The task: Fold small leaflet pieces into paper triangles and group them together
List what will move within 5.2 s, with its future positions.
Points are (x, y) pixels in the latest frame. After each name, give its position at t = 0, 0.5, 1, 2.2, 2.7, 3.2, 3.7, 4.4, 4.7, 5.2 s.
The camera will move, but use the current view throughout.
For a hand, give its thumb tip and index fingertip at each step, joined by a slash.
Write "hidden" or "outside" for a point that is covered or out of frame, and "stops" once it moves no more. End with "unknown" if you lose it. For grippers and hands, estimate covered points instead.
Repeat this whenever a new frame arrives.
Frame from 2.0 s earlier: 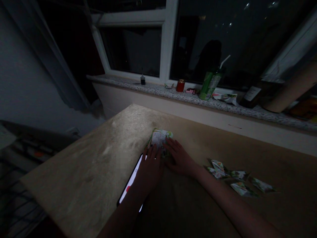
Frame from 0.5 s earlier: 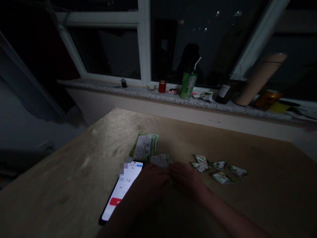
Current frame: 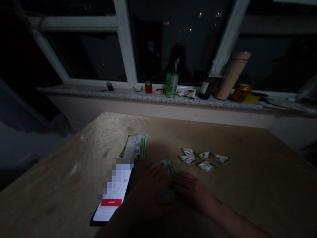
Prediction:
green and white printed leaflet: (166, 181) (183, 192) (196, 203) (202, 190) (198, 189) (198, 189) (198, 190) (198, 190) (199, 191) (200, 189)
left hand: (171, 211)/(175, 179) (183, 228)/(187, 187) (190, 233)/(199, 196) (184, 199)/(188, 178) (186, 218)/(196, 196) (187, 222)/(198, 195) (186, 222)/(196, 195) (188, 227)/(201, 195) (191, 225)/(204, 194) (192, 227)/(202, 195)
right hand: (175, 192)/(170, 191) (197, 209)/(189, 204) outside/(199, 207) (210, 182)/(213, 192) (204, 183)/(205, 185) (208, 186)/(199, 174) (207, 188)/(199, 175) (205, 186)/(198, 179) (204, 186)/(199, 181) (210, 225)/(200, 196)

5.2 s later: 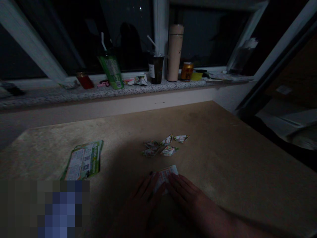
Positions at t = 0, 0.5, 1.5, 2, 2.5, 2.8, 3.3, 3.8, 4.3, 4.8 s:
green and white printed leaflet: (165, 180) (166, 181) (165, 180) (165, 181) (166, 181) (167, 181) (164, 184) (166, 185) (165, 190) (165, 189)
left hand: (162, 222)/(166, 186) (150, 195)/(159, 176) (149, 192)/(159, 175) (149, 192)/(159, 174) (149, 191)/(159, 174) (149, 191)/(159, 174) (147, 191)/(158, 174) (156, 201)/(165, 190) (159, 213)/(161, 194) (153, 203)/(160, 193)
right hand: (177, 210)/(164, 188) (178, 227)/(164, 196) (176, 213)/(163, 195) (180, 207)/(172, 193) (186, 199)/(178, 191) (188, 197)/(181, 192) (185, 205)/(171, 185) (179, 206)/(165, 185) (174, 211)/(164, 188) (173, 210)/(169, 195)

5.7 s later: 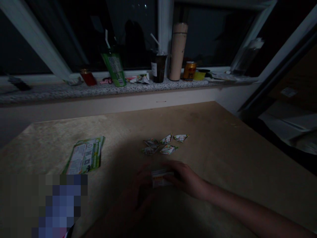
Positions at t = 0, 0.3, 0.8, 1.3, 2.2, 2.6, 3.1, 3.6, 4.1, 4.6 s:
left hand: (148, 192)/(152, 177) (151, 208)/(162, 182) (154, 207)/(159, 182) (155, 208)/(160, 180) (156, 212)/(160, 180) (157, 215)/(161, 181) (155, 217)/(161, 182) (147, 204)/(156, 174) (146, 208)/(157, 179) (135, 222)/(157, 185)
right hand: (166, 177)/(160, 166) (162, 173)/(156, 171) (162, 173)/(160, 178) (163, 173)/(161, 178) (163, 173)/(160, 176) (165, 172)/(161, 167) (173, 205)/(159, 184) stops

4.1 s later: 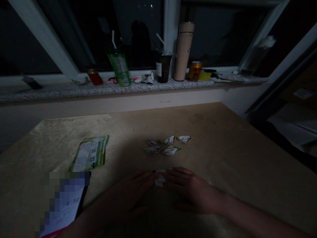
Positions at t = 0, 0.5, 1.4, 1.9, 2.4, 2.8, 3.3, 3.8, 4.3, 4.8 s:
left hand: (148, 208)/(160, 179) (137, 221)/(160, 185) (143, 219)/(163, 188) (147, 216)/(161, 189) (158, 216)/(163, 192) (157, 218)/(161, 191) (157, 217)/(160, 191) (159, 220)/(160, 192) (157, 218)/(161, 192) (151, 216)/(158, 192)
right hand: (175, 209)/(162, 185) (175, 207)/(162, 186) (175, 208)/(162, 188) (175, 211)/(163, 189) (174, 211)/(163, 190) (177, 204)/(167, 191) (178, 198)/(170, 191) (178, 195)/(171, 190) (180, 194)/(176, 190) (179, 190)/(174, 188)

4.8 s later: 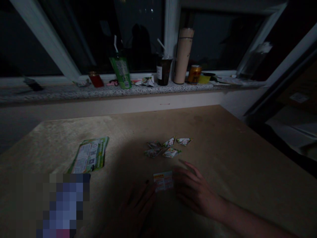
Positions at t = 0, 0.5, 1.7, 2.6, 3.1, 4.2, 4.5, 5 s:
left hand: (151, 220)/(158, 195) (150, 220)/(157, 196) (154, 209)/(163, 191) (152, 218)/(164, 194) (156, 223)/(165, 194) (153, 187)/(154, 175) (157, 193)/(159, 184) (154, 192)/(158, 190)
right hand: (179, 193)/(174, 191) (178, 194)/(174, 191) (175, 194)/(176, 195) (175, 206)/(165, 196) (174, 201)/(166, 195) (165, 191)/(160, 176) (165, 188)/(162, 182) (167, 189)/(169, 191)

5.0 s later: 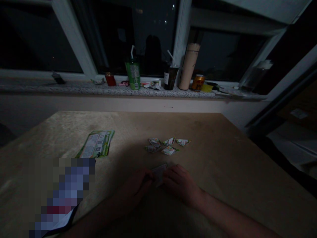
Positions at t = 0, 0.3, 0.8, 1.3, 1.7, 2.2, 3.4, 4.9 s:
left hand: (150, 180)/(154, 180) (152, 182)/(157, 179) (149, 184)/(157, 180) (146, 201)/(160, 177) (147, 200)/(160, 178) (149, 203)/(161, 179) unknown
right hand: (162, 180)/(164, 184) (163, 184)/(164, 188) (164, 195)/(161, 189) (163, 196)/(163, 189) (163, 198)/(162, 189) (164, 183)/(165, 187) (167, 188)/(169, 184) (164, 172)/(169, 175)

